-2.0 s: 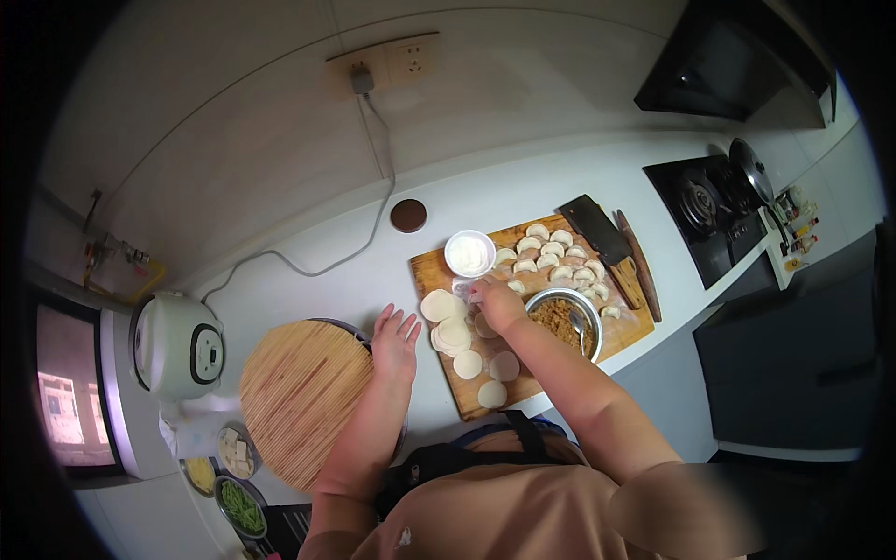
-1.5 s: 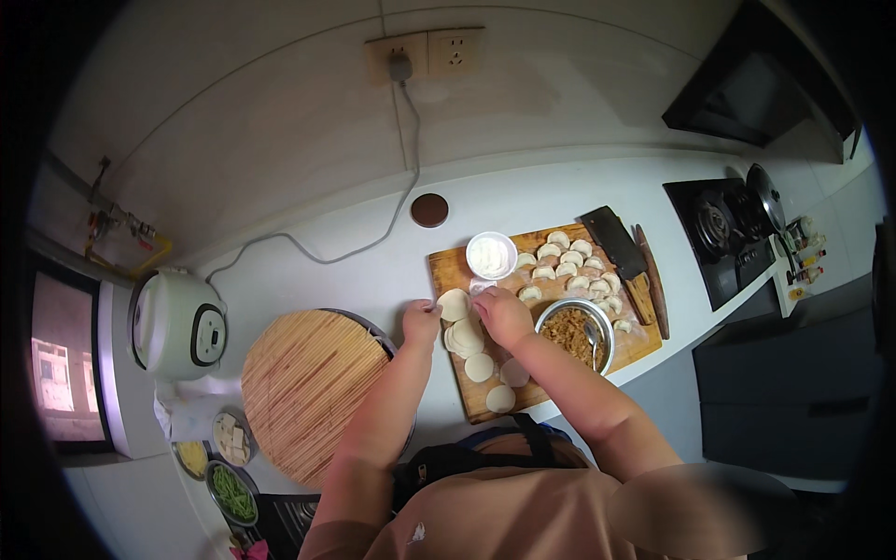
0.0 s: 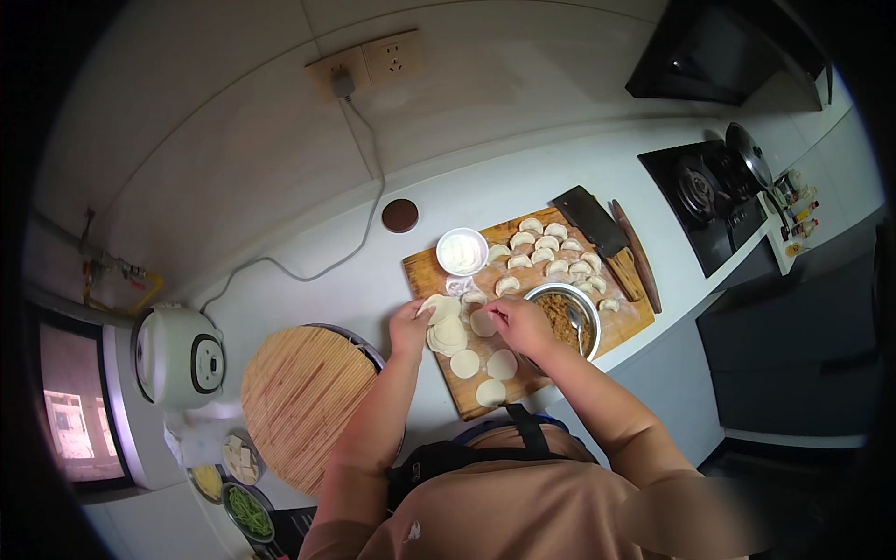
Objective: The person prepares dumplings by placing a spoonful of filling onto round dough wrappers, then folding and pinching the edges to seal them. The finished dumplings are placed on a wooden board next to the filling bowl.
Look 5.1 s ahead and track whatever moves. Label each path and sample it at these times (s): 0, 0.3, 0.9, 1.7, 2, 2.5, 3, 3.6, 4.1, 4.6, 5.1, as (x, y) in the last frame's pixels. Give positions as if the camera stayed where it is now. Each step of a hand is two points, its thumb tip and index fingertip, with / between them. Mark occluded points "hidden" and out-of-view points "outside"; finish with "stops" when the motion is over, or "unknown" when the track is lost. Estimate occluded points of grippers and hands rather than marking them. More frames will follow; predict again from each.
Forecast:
round dough wrapper: (438, 308) (438, 314) (411, 290) (478, 315) (477, 322) (478, 330) (471, 330) (470, 326) (471, 325) (467, 319) (455, 315)
left hand: (432, 308)/(429, 301) (429, 310)/(425, 299) (408, 294)/(399, 278) (471, 329)/(468, 302) (479, 334)/(477, 306) (461, 320)/(468, 306) (471, 329)/(470, 306) (460, 319)/(472, 311) (463, 321)/(473, 307) (458, 318)/(465, 305) (448, 317)/(445, 298)
right hand: (493, 314)/(489, 312) (492, 323)/(486, 320) (500, 333)/(496, 329) (484, 316)/(477, 315) (483, 324)/(476, 321) (483, 332)/(476, 331) (483, 323)/(478, 326) (479, 334)/(480, 332) (475, 331)/(476, 332) (481, 330)/(477, 340) (480, 335)/(478, 342)

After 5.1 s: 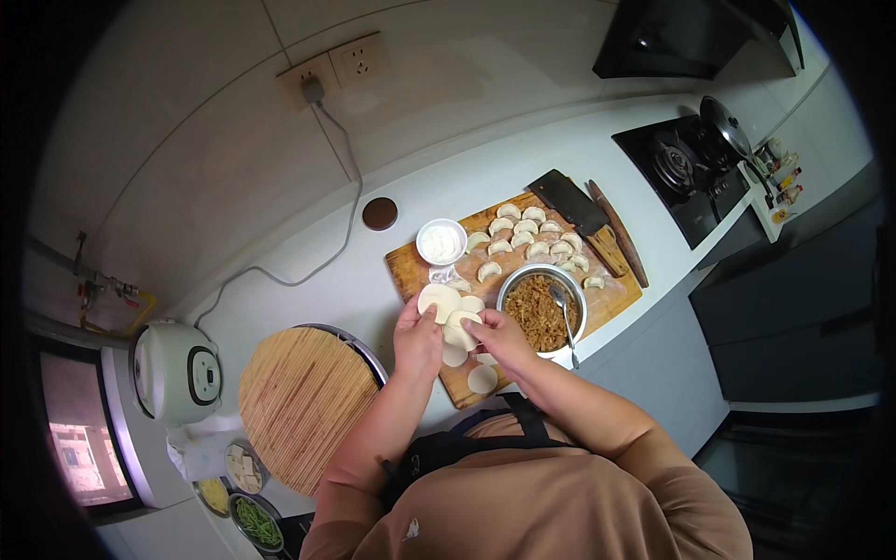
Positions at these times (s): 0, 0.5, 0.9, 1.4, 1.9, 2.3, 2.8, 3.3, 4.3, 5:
round dough wrapper: (438, 302) (411, 303) (434, 309) (455, 317) (464, 318) (454, 315) (455, 314) (431, 306) (443, 313) (460, 308)
round dough wrapper: (463, 330) (480, 356) (475, 372) stops
round dough wrapper: hidden hidden hidden hidden hidden hidden (468, 320) (468, 317) (475, 351) (475, 351)
left hand: (432, 306)/(428, 287) (407, 306)/(399, 288) (428, 311)/(424, 289) (444, 311)/(449, 292) (450, 306)/(454, 293) (452, 310)/(464, 299) (450, 310)/(460, 298) (418, 300)/(426, 290) (432, 305)/(442, 291) (466, 314)/(459, 295)
right hand: (465, 321)/(464, 328) (478, 363)/(480, 354) (478, 358)/(472, 344) (476, 316)/(469, 312) (479, 312)/(470, 309) (476, 313)/(469, 308) (468, 311)/(465, 311) (476, 312)/(477, 314) (465, 303)/(455, 309) (468, 306)/(461, 309)

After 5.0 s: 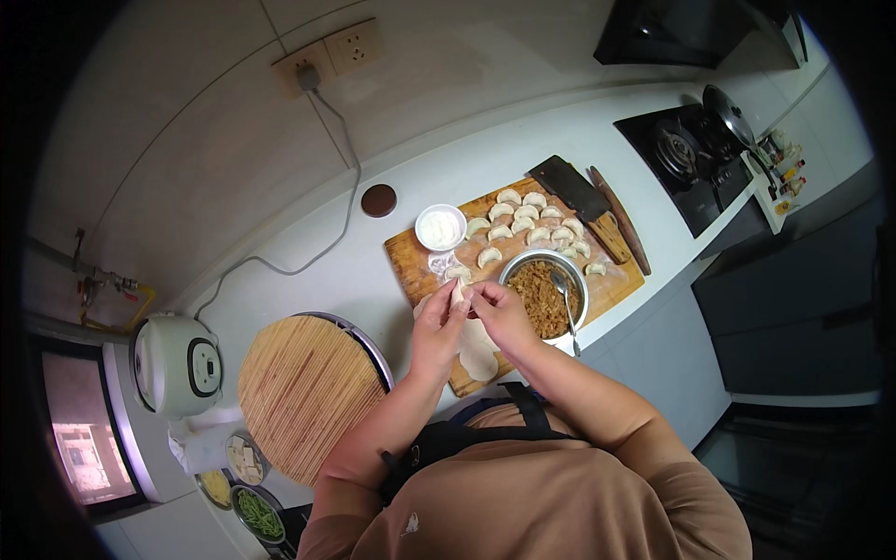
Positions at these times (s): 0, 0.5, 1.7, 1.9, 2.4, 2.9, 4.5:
round dough wrapper: (459, 294) (458, 299) (457, 297) (457, 297) (457, 297) (455, 299) (441, 292)
left hand: (464, 300)/(458, 281) (451, 300)/(451, 285) (443, 292)/(452, 286) (441, 294)/(449, 288) (448, 295)/(450, 287) (439, 292)/(447, 288) (429, 296)/(423, 279)
right hand: (467, 292)/(460, 295) (465, 297)/(459, 300) (466, 300)/(463, 301) (466, 300)/(463, 301) (464, 291)/(466, 302) (464, 300)/(466, 305) (498, 291)/(485, 287)

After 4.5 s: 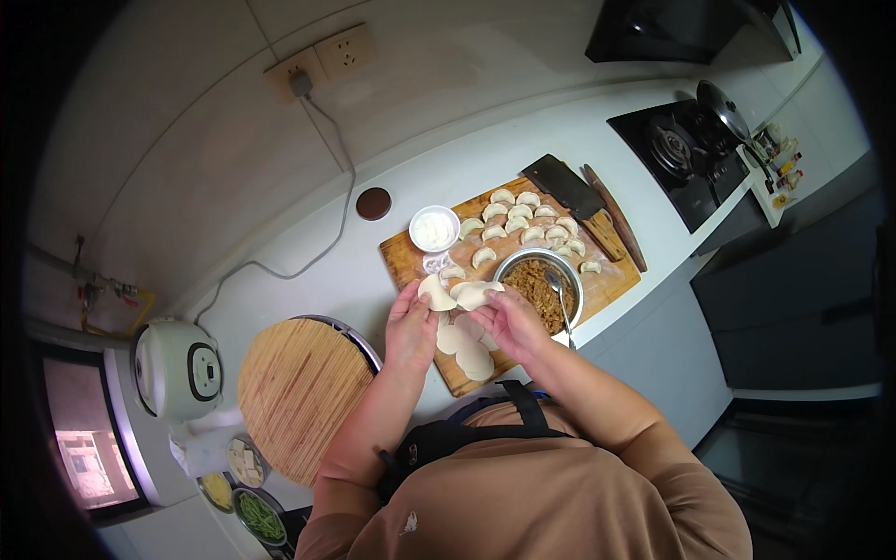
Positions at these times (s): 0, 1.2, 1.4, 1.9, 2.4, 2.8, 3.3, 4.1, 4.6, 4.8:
round dough wrapper: (435, 293) (477, 329) (471, 318) (475, 297) (480, 295) (485, 302) (487, 306) (490, 314) stops
round dough wrapper: (475, 294) (489, 333) stops
metal spoon: (561, 298) (561, 298) (561, 298) (560, 303) (588, 288) (588, 314) (589, 324) (585, 313) stops
left hand: (423, 296)/(418, 280) (452, 300)/(493, 302) (469, 309)/(481, 298) (472, 288)/(481, 280) (473, 287)/(480, 277) (481, 294)/(485, 286) unknown
right hand: (492, 291)/(480, 287) (492, 322)/(484, 309) (552, 303)/(547, 287) (571, 356)/(563, 341) (589, 298)/(586, 286) (604, 334)/(598, 328) (604, 339)/(599, 334) (594, 307)/(585, 313) (594, 296)/(583, 308) (596, 297)/(583, 308)

